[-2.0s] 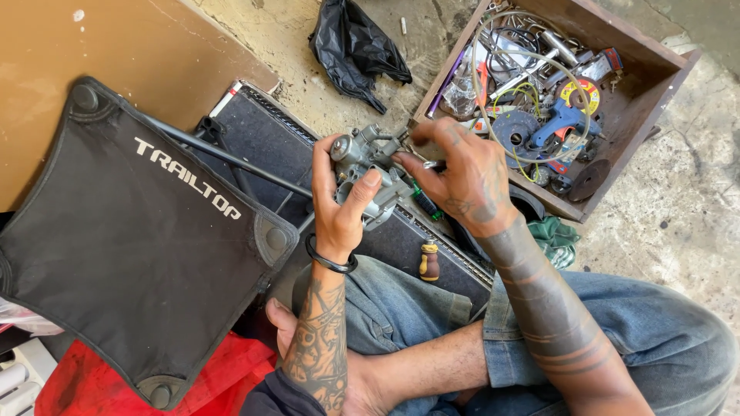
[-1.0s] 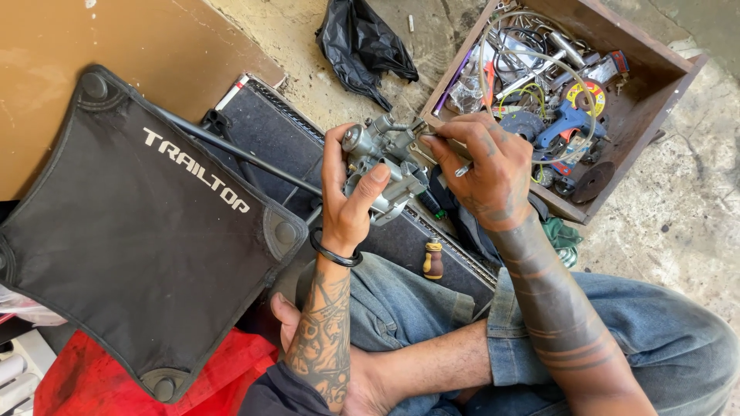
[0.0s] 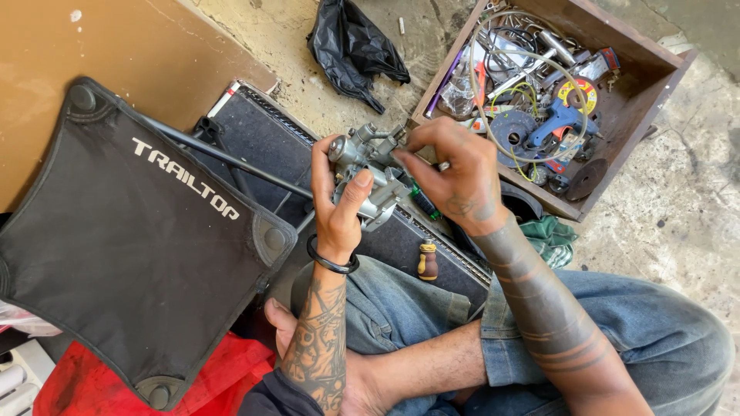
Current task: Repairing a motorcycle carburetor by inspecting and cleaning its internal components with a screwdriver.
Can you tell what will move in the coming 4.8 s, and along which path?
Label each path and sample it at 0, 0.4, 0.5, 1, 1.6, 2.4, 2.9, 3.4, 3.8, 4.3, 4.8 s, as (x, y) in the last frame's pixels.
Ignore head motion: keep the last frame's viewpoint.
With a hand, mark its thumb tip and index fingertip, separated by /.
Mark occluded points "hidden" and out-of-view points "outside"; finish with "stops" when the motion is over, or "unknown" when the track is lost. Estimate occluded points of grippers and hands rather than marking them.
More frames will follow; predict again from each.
grey metal carburetor: (367, 173) (360, 173) (355, 173) (343, 165) (364, 179) (454, 317) (530, 257) (564, 229) (539, 175) (543, 164) (534, 162)
long metal screwdriver shaft: (443, 166) (443, 167) (447, 156) (390, 202) (455, 108) outside outside outside (695, 263) (660, 241) (656, 234)
left hand: (373, 171)/(358, 143) (362, 167)/(348, 141) (358, 168)/(344, 141) (343, 165)/(322, 137) (320, 158)/(365, 136) (424, 333)/(459, 253) (502, 260)/(521, 189) (541, 246)/(587, 179) (522, 181)/(547, 133) (530, 178)/(544, 123) (530, 187)/(535, 121)
right hand: (395, 150)/(405, 151) (400, 156)/(411, 158) (408, 157)/(417, 150) (378, 218)/(395, 215) (471, 114)/(451, 132) outside (555, 255)/(541, 250) outside (675, 277)/(669, 253) (647, 259)/(639, 235) (626, 247)/(623, 224)

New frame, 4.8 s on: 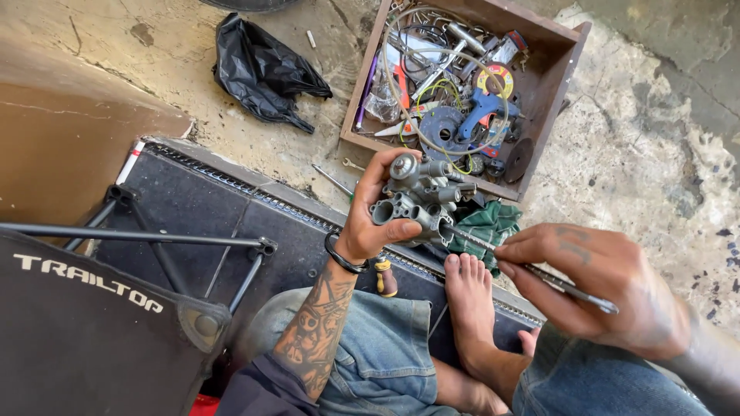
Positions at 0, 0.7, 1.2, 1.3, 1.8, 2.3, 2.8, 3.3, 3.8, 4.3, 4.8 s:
grey metal carburetor: (421, 200) (419, 220) (420, 220) (425, 221) (426, 220) (429, 222) (418, 221) (426, 226) (435, 234) stops
long metal screwdriver shaft: (530, 267) (640, 267) (541, 311) (542, 316) (513, 289) (557, 303) (583, 307) (562, 304) (554, 285) (544, 282) (536, 295)
left hand: (419, 228)/(417, 155) (394, 235)/(423, 167) (400, 234)/(427, 169) (407, 236)/(428, 170) (409, 238)/(429, 170) (401, 237)/(432, 170) (392, 235)/(421, 169) (401, 244)/(433, 176) (413, 251)/(443, 186) (419, 252)/(444, 186) (412, 250)/(440, 186)
right hand: (508, 281)/(501, 260) (646, 290)/(633, 266) (530, 323)/(517, 299) (526, 326)/(515, 302) (503, 300)/(492, 279) (539, 317)/(533, 301) (558, 323)/(554, 309) (542, 324)/(533, 306) (519, 302)/(508, 291) (514, 303)/(502, 289) (519, 306)/(507, 306)

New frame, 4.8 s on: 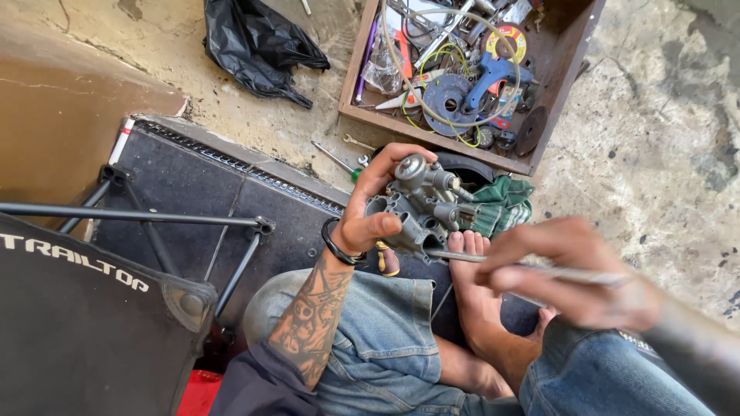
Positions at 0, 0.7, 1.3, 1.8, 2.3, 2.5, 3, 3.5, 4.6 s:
grey metal carburetor: (423, 206) (410, 204) (423, 205) (405, 198) (427, 207) (403, 196) (413, 198) (387, 187) (391, 186)
long metal screwdriver shaft: (526, 268) (533, 301) (492, 286) (517, 300) (510, 259) (557, 256) (476, 288) (544, 225) (520, 276)
left hand: (396, 226)/(428, 158) (366, 201)/(432, 152) (397, 217)/(434, 156) (363, 197)/(416, 144) (408, 219)/(439, 160) (370, 193)/(414, 139) (382, 201)/(419, 143) (353, 186)/(392, 131) (351, 184)/(397, 127)
right hand: (508, 280)/(497, 280) (515, 318)/(511, 294) (465, 292)/(469, 280) (492, 304)/(490, 291) (469, 270)/(486, 270) (524, 272)/(526, 262) (468, 292)/(453, 272) (516, 243)/(519, 239) (491, 284)/(497, 269)

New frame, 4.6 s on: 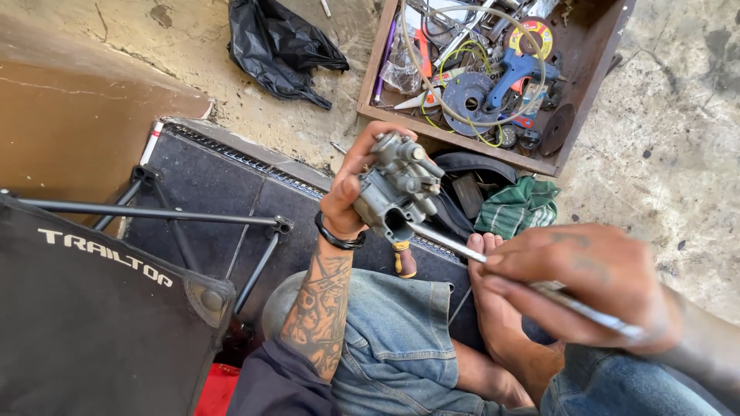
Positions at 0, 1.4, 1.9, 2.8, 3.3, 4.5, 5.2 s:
grey metal carburetor: (397, 187) (424, 186) (389, 184) (402, 194) (408, 195) (435, 193) (389, 170)
long metal screwdriver shaft: (523, 278) (503, 231) (573, 246) (471, 291) (469, 279) (506, 241) (581, 201)
left hand: (357, 185)/(404, 130) (413, 199)/(432, 144) (348, 184)/(400, 127) (361, 196)/(414, 139) (376, 198)/(419, 144) (424, 187)/(451, 145) (343, 158)/(399, 123)
right hand: (494, 286)/(499, 271) (459, 238)/(467, 243) (550, 260)/(547, 242) (447, 282)/(445, 268) (443, 278)/(435, 254) (473, 238)/(474, 236) (578, 210)/(568, 193)

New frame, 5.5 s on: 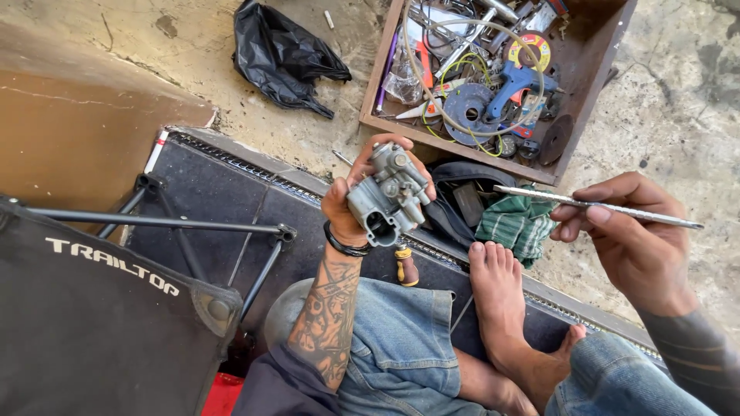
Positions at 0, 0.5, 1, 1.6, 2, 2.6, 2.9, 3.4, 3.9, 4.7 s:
grey metal carburetor: (388, 194) (416, 228) (444, 297) (421, 195) (445, 211) (451, 209) (456, 211) (449, 197) (439, 189) (439, 191)
long metal screwdriver shaft: (597, 207) (620, 204) (655, 205) (591, 237) (557, 270) (547, 260) (543, 231) (505, 231) (587, 212) (520, 246)
left hand: (340, 183)/(407, 143) (372, 215)/(446, 178) (398, 298)/(476, 240) (388, 192)/(427, 144) (435, 230)/(450, 165) (464, 251)/(458, 176) (474, 245)/(463, 175) (471, 223)/(451, 162) (466, 213)/(434, 154) (467, 217)/(434, 153)
right hand: (600, 213)/(589, 198) (621, 210)/(609, 193) (667, 209)/(653, 187) (590, 250)/(577, 226) (552, 284)/(540, 261) (546, 275)/(526, 256) (529, 246)/(510, 224) (496, 236)/(481, 208) (555, 227)/(549, 206) (508, 248)/(500, 230)

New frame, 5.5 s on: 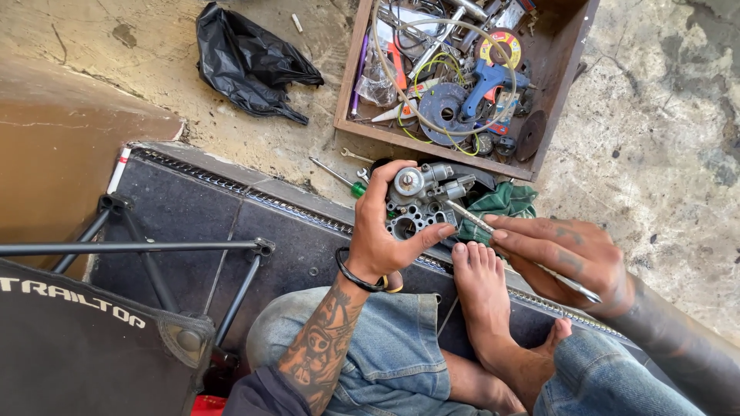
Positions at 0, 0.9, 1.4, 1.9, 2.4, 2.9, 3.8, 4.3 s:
long metal screwdriver shaft: (523, 251) (518, 254) (523, 251) (516, 250) (510, 237) (519, 251) (528, 238) (503, 259)
right hand: (506, 255)/(499, 239) (496, 255)/(495, 241) (502, 256)/(502, 240) (492, 251)/(496, 234) (492, 243)/(488, 224) (493, 251)/(499, 237) (494, 237)/(502, 224) (485, 255)/(490, 243)

